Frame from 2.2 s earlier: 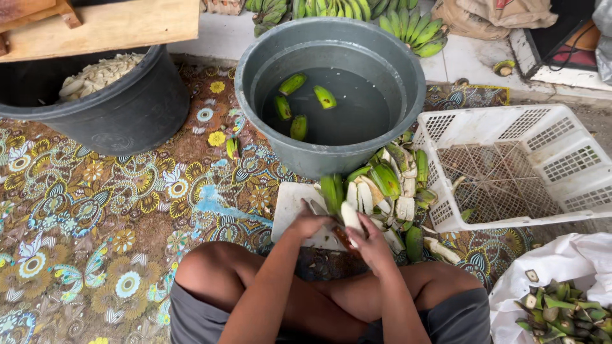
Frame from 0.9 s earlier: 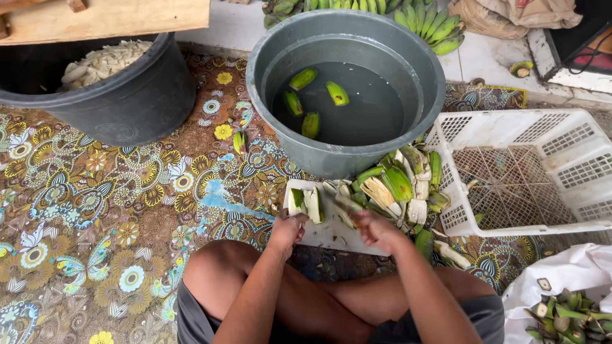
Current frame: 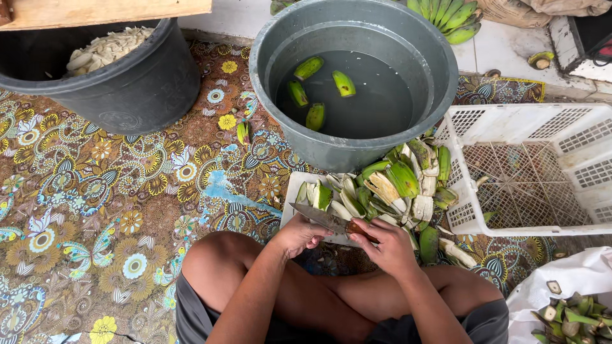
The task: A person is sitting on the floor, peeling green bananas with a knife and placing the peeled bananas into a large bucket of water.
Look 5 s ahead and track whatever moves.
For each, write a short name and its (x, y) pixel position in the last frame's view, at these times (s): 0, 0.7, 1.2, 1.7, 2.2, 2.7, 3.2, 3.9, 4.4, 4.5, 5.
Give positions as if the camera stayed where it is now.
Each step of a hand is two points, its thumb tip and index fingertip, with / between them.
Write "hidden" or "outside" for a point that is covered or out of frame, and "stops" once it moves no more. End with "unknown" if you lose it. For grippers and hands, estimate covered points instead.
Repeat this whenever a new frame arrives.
wooden-handled knife: (330, 222) (332, 221) (332, 221) (332, 221) (342, 223) (341, 223) (343, 224) (340, 225) (353, 227) (360, 229) (374, 212)
partly peeled banana: (320, 197) (320, 197) (320, 197) (320, 197) (320, 197) (320, 197) (320, 197) (320, 197) (336, 203) (341, 201) (313, 196)
left hand: (332, 235)/(329, 218) (329, 237)/(329, 231) (331, 237)/(329, 238) (333, 239)/(327, 244) (335, 240)/(326, 245) (341, 238)/(332, 222) (337, 236)/(333, 220) (342, 239)/(338, 250) (342, 232)/(342, 221) (343, 229)/(341, 213) (331, 209)/(321, 202)
right hand: (355, 235)/(353, 221) (355, 234)/(353, 221) (357, 232)/(353, 218) (357, 232)/(353, 220) (365, 233)/(362, 222) (363, 233)/(359, 220) (368, 232)/(365, 218) (362, 230)/(360, 218) (375, 236)/(373, 224) (381, 241)/(381, 230) (381, 233)/(383, 227)

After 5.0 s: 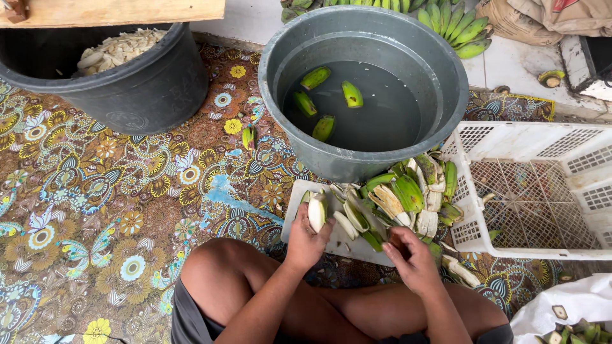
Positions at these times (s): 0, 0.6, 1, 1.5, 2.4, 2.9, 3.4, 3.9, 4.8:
wooden-handled knife: (377, 226) (370, 229) (358, 222) (337, 243) (340, 239) (337, 239) (349, 247) (337, 242) (354, 241)
partly peeled banana: (317, 212) (360, 247) (340, 230) stops
left hand: (333, 220)/(323, 213) (343, 240)/(355, 247) (318, 214)/(337, 233) (324, 239)/(333, 241) (323, 232)/(342, 241) (318, 233)/(331, 244) (325, 241)/(334, 252) (322, 245)/(327, 257) (322, 235)/(331, 257)
right hand: (383, 247)/(385, 242) (348, 247)/(356, 222) (379, 245)/(374, 225) (359, 257)/(355, 239) (363, 252)/(359, 235) (359, 251)/(353, 234) (373, 259)/(365, 238) (362, 254)/(357, 237) (376, 252)/(369, 237)

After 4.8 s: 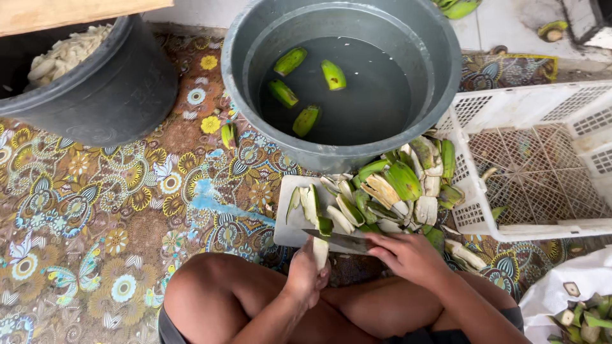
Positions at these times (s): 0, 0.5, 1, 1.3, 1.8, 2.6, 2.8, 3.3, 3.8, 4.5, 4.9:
wooden-handled knife: (346, 243) (353, 242) (327, 240) (329, 240) (335, 236) (338, 242) (339, 243) (356, 241) (383, 215) (353, 247) (356, 242)
partly peeled banana: (320, 248) (319, 250) (333, 256) (327, 256) (331, 251) (334, 249) (334, 252) (326, 244) (328, 237) (333, 239) (337, 242)
left hand: (313, 239)/(324, 262) (310, 240)/(324, 260) (321, 246)/(333, 268) (319, 245)/(328, 261) (319, 236)/(338, 264) (349, 258)/(357, 247) (347, 270)/(349, 267) (342, 269)/(333, 269) (346, 249)/(337, 245) (341, 252)/(340, 237) (341, 260)/(342, 250)
right hand: (371, 254)/(362, 237) (374, 251)/(367, 234) (359, 250)/(352, 234) (359, 246)/(352, 232) (361, 244)/(355, 229) (369, 256)/(366, 233) (368, 257)/(364, 235) (380, 254)/(374, 236) (401, 241)/(400, 219) (385, 265)/(379, 241) (384, 258)/(378, 238)

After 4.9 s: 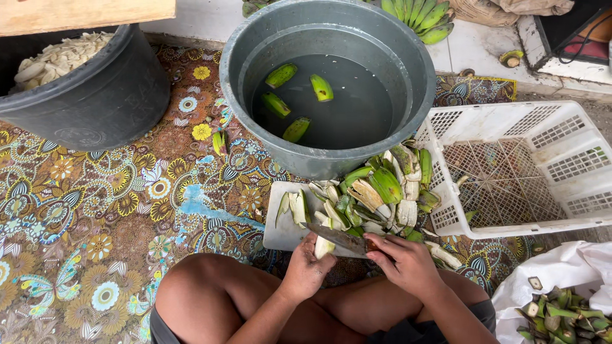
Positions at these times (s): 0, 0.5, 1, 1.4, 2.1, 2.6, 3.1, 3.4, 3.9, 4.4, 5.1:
wooden-handled knife: (344, 240) (361, 217) (343, 257) (337, 259) (350, 245) (344, 243) (361, 224) (349, 248) (340, 253) (323, 251) (374, 222)
partly peeled banana: (326, 241) (323, 237) (321, 237) (326, 240) (321, 244) (321, 250) (329, 250) (317, 246) (326, 253) (330, 259) (329, 246)
left hand: (330, 257)/(331, 248) (336, 259)/(329, 243) (335, 270)/(333, 263) (341, 268)/(342, 254) (325, 274)/(335, 249) (320, 277)/(329, 259) (334, 270)/(342, 260) (336, 261)/(333, 257) (336, 277)/(332, 278) (337, 278)/(335, 282) (339, 269)/(338, 262)
right hand: (370, 254)/(365, 236) (384, 241)/(383, 227) (368, 271)/(363, 251) (366, 270)/(362, 250) (375, 257)/(368, 239) (369, 255)/(365, 236) (384, 245)/(378, 228) (377, 264)/(373, 243) (367, 267)/(363, 246) (352, 263)/(351, 243) (399, 246)/(395, 228)

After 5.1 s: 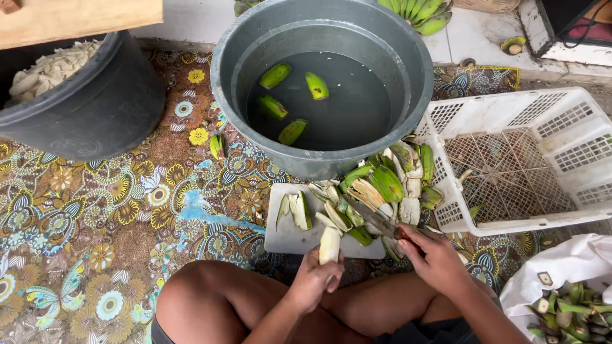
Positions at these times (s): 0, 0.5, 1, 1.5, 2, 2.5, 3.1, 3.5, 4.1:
wooden-handled knife: (376, 220) (344, 255) (341, 253) (338, 245) (343, 248) (373, 211) (359, 216) (332, 239) (324, 254)
partly peeled banana: (330, 247) (330, 235) (333, 242) (333, 242) (329, 245) (336, 252) (318, 235) (313, 232) (317, 239)
left hand: (341, 270)/(340, 262) (340, 261)/(342, 247) (344, 266)/(344, 247) (341, 261)/(334, 233) (332, 264)/(331, 242) (342, 272)/(338, 252) (325, 237)/(325, 236) (304, 232)/(318, 244) (306, 237)/(316, 239)
right hand: (402, 244)/(398, 225) (377, 270)/(369, 248) (373, 262)/(368, 242) (369, 261)/(364, 238) (372, 263)/(367, 240) (394, 233)/(395, 216) (366, 233)/(367, 219) (355, 257)/(350, 237) (353, 268)/(348, 248)

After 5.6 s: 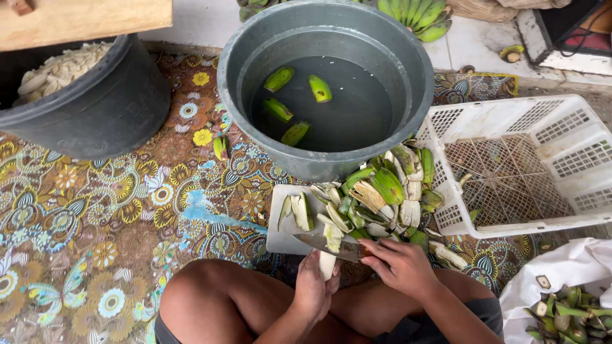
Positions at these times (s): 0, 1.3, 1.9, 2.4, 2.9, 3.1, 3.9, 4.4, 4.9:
wooden-handled knife: (338, 248) (340, 213) hidden hidden hidden hidden hidden (338, 229) hidden
partly peeled banana: (329, 258) (75, 70) hidden hidden hidden hidden hidden hidden hidden
green unpeeled banana: (319, 89) (319, 89) (319, 89) (319, 89) (319, 89) (319, 89) (325, 81) (311, 128) (301, 211)
left hand: (318, 250)/(332, 266) (73, 89)/(90, 95) (270, 118)/(259, 125) (280, 133)/(271, 130) (317, 141)/(310, 142) (315, 126)/(311, 122) (330, 64)/(325, 62) (309, 126)/(307, 104) (294, 213)/(293, 186)
right hand: (364, 259)/(359, 240) (345, 227)/(352, 208) (388, 191)/(382, 170) (340, 135)/(339, 129) (343, 121)/(344, 125) (343, 110)/(350, 102) (351, 85)/(356, 86) (315, 140)/(314, 118) (310, 224)/(311, 197)

